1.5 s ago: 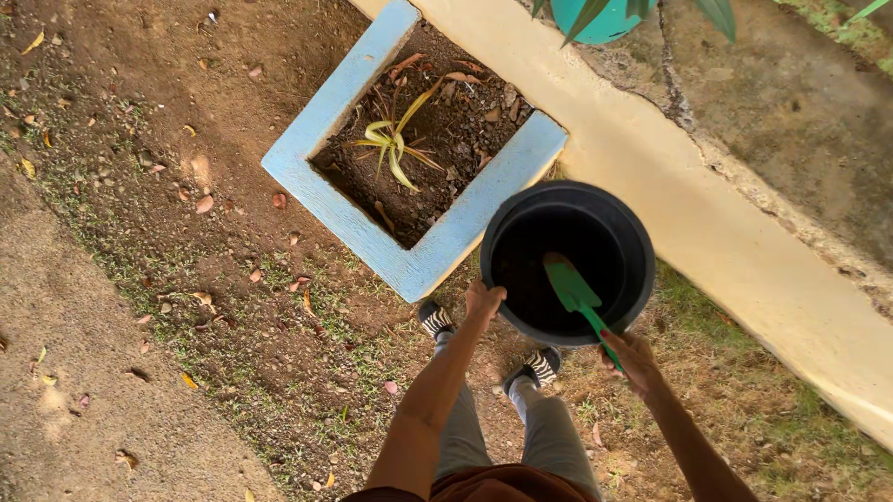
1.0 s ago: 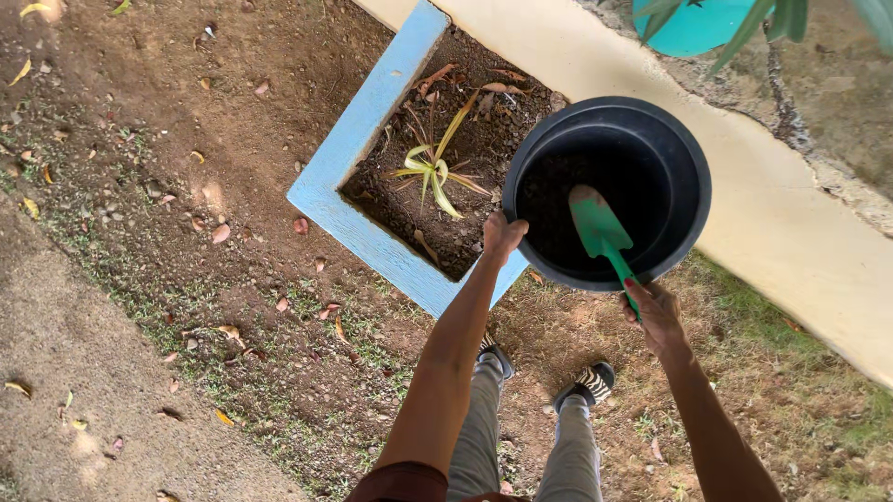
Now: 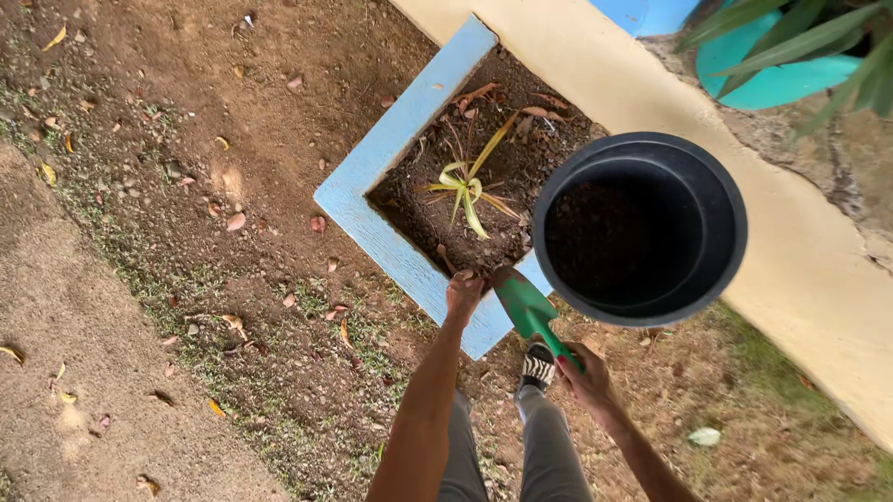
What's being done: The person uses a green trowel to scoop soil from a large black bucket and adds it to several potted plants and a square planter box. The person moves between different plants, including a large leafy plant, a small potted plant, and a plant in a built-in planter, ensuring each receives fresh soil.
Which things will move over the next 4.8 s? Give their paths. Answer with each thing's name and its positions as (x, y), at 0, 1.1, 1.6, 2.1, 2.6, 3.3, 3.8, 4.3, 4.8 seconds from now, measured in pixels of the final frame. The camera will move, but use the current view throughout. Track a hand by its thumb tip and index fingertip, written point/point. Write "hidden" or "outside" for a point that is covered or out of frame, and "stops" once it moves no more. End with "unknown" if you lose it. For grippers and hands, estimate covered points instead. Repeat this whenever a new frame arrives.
large black bucket: (639, 229) (639, 229) (639, 229) (639, 229) (639, 229) (639, 229) (639, 229) (639, 229) (663, 260)
green garden trowel: (532, 315) (536, 224) (545, 233) (539, 208) (548, 199) (548, 198) (532, 232) (574, 261) (678, 282)
left hand: (484, 275)/(472, 269) (508, 195)/(486, 175) (492, 191)/(499, 171) (500, 193)/(505, 168) (501, 186)/(499, 156) (499, 184)/(498, 164) (496, 194)/(505, 187) (540, 204)/(548, 198) (605, 204)/(611, 170)
right hand: (563, 358)/(559, 350) (544, 257)/(547, 239) (553, 266)/(557, 248) (546, 233)/(548, 215) (557, 230)/(562, 210) (557, 227)/(560, 206) (555, 262)/(541, 240) (578, 311)/(589, 289) (673, 330)/(690, 321)

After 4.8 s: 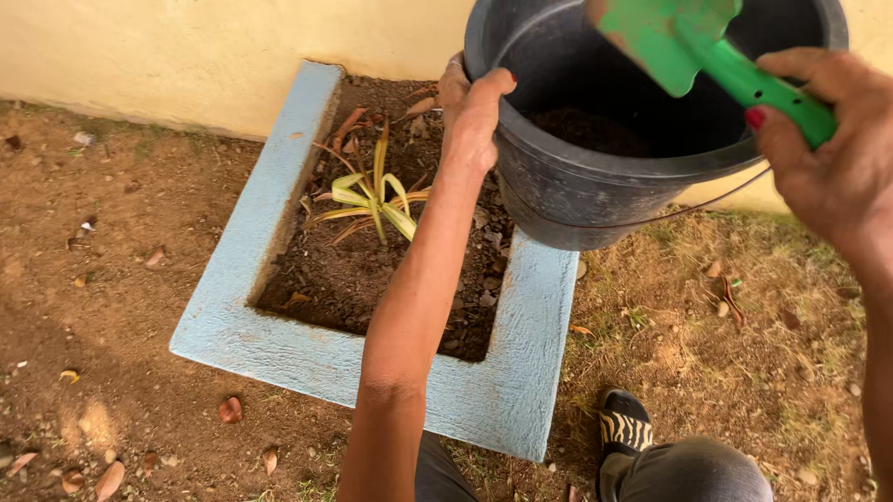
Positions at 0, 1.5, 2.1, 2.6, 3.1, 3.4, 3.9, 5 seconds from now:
large black bucket: (642, 105) (676, 306) (676, 303) (650, 273) (649, 264) stops
green garden trowel: (698, 39) (624, 288) (626, 305) (644, 294) (659, 279) (658, 278) (689, 271) (360, 197)
left hand: (512, 81)/(488, 51) (623, 262)/(629, 225) (628, 266)/(633, 223) (580, 227)/(586, 186) (625, 263)/(607, 248) (598, 257)/(602, 254) (553, 235)/(563, 226) (333, 298)/(335, 283)
right hand: (764, 117)/(777, 71) (639, 310)/(643, 301) (654, 328)/(648, 319) (690, 331)/(679, 319) (690, 327)/(687, 312) (692, 325)/(687, 311) (751, 322)/(735, 308) (402, 210)/(390, 197)

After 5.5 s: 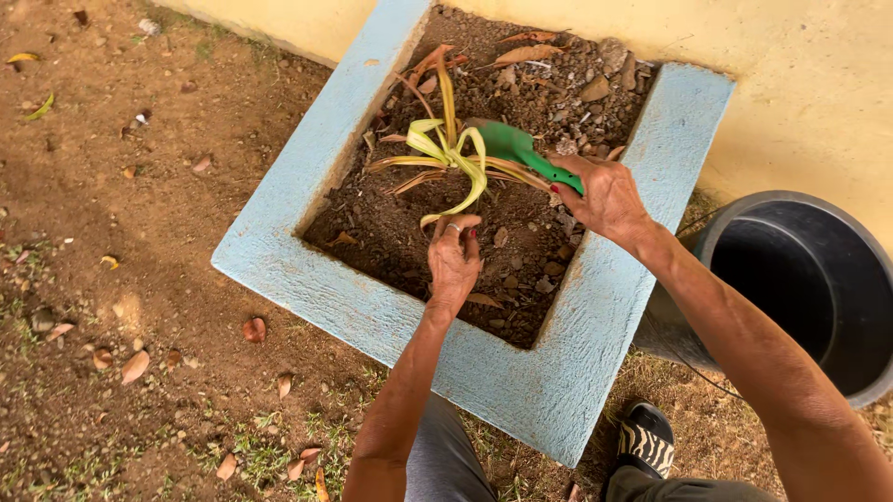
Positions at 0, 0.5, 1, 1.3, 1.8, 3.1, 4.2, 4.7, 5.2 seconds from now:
large black bucket: (774, 296) (774, 296) (758, 285) (761, 286) (775, 285) stops
green garden trowel: (519, 149) (787, 219) (732, 281) (712, 304) (711, 293) (529, 258) (498, 195) (498, 193) (526, 180)
left hand: (469, 235)/(476, 219) (691, 233)/(710, 217) (721, 267)/(731, 246) (723, 263)/(736, 239) (720, 226)/(749, 210) (463, 215)/(464, 197) (425, 157)/(421, 145) (434, 168)/(435, 152) (446, 180)/(428, 158)
right hand: (558, 186)/(552, 161) (825, 287)/(836, 261) (707, 307)/(719, 296) (709, 308)/(713, 295) (753, 324)/(741, 315) (597, 282)/(580, 274) (540, 243)/(535, 209) (540, 233)/(530, 206) (554, 221)/(550, 197)

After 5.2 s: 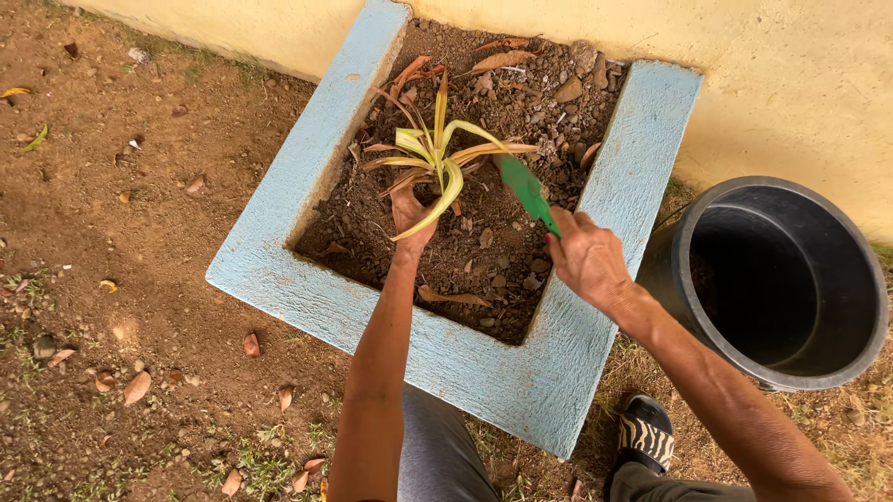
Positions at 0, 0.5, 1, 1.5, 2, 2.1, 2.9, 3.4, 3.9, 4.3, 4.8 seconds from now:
large black bucket: (769, 283) (769, 283) (769, 283) (740, 266) (727, 299) (740, 308) outside outside hidden hidden hidden
green garden trowel: (527, 191) (525, 208) (826, 258) (739, 292) (736, 321) (759, 325) outside outside hidden hidden hidden
left hand: (446, 194)/(427, 173) (454, 206)/(453, 193) (692, 232)/(698, 211) (677, 247)/(654, 218) (647, 266)/(639, 254) (658, 269)/(647, 259) outside outside unknown
right hand: (558, 231)/(553, 207) (568, 254)/(560, 224) (849, 328)/(881, 312) (770, 325)/(783, 317) (756, 358)/(772, 353) (781, 372)/(795, 369) outside unknown

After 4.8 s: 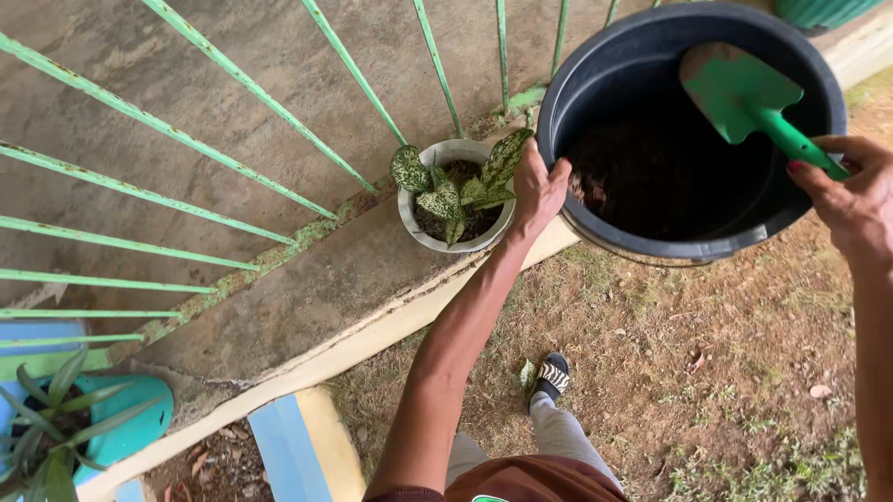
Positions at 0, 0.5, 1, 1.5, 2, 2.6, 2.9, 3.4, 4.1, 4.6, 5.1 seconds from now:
large black bucket: (688, 134) (655, 80) (646, 105) stops
green garden trowel: (754, 100) (693, 55) (727, 38) (677, 175) (631, 245) (526, 225) (533, 206) (518, 187) (499, 181) (505, 181) (554, 205)
left hand: (558, 161)/(539, 142) (535, 108)/(506, 93) (426, 161)/(429, 151) (457, 231)/(457, 215) (466, 233)/(463, 226) (469, 227)/(465, 228) (471, 228)/(466, 228) (443, 230)/(444, 216) (438, 209)/(444, 215) (437, 220)/(441, 211) (463, 239)/(466, 232)
right hand: (791, 168)/(808, 154) (740, 110)/(754, 98) (774, 107)/(785, 93) (753, 226)/(749, 200) (690, 282)/(679, 257) (586, 246)/(555, 234) (589, 236)/(560, 221) (579, 206)/(549, 199) (540, 204)/(535, 186) (543, 208)/(534, 192) (591, 221)/(575, 210)

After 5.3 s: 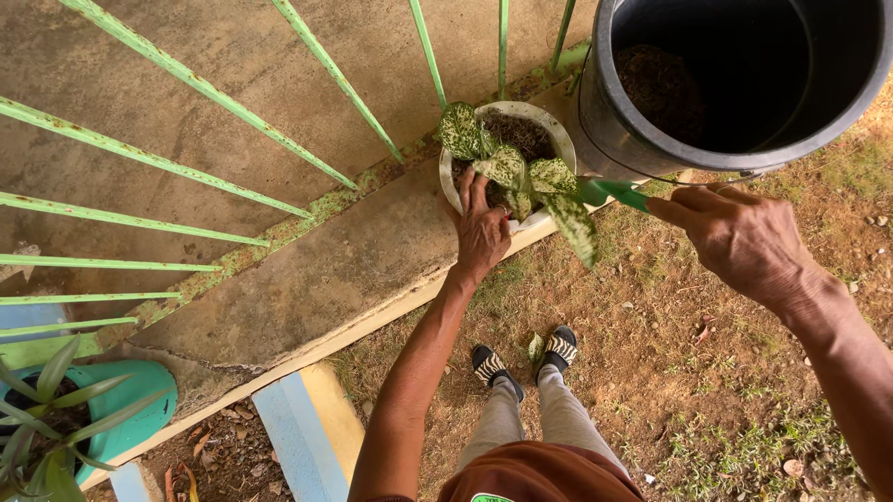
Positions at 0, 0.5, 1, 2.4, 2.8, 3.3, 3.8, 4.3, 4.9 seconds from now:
large black bucket: (734, 81) (734, 81) (734, 81) (734, 81) (734, 81) (734, 81) (737, 55) (752, 48) (768, 44)
green garden trowel: (610, 191) (589, 207) (557, 138) (577, 174) (592, 168) (713, 77) (639, 105) (622, 133) (656, 119)
left hand: (497, 219)/(502, 219) (473, 189)/(474, 159) (472, 181)/(476, 164) (481, 207)/(494, 194) (477, 208)/(492, 196) (584, 130)/(614, 101) (595, 121)/(596, 60) (603, 120)/(620, 70) (601, 96)/(597, 57)
right hand: (690, 208)/(648, 205) (666, 218)/(628, 217) (604, 163)/(584, 151) (644, 187)/(607, 181) (638, 183)/(620, 173) (764, 117)/(776, 101) (673, 106)/(676, 110) (653, 141)/(660, 138) (719, 125)/(707, 143)

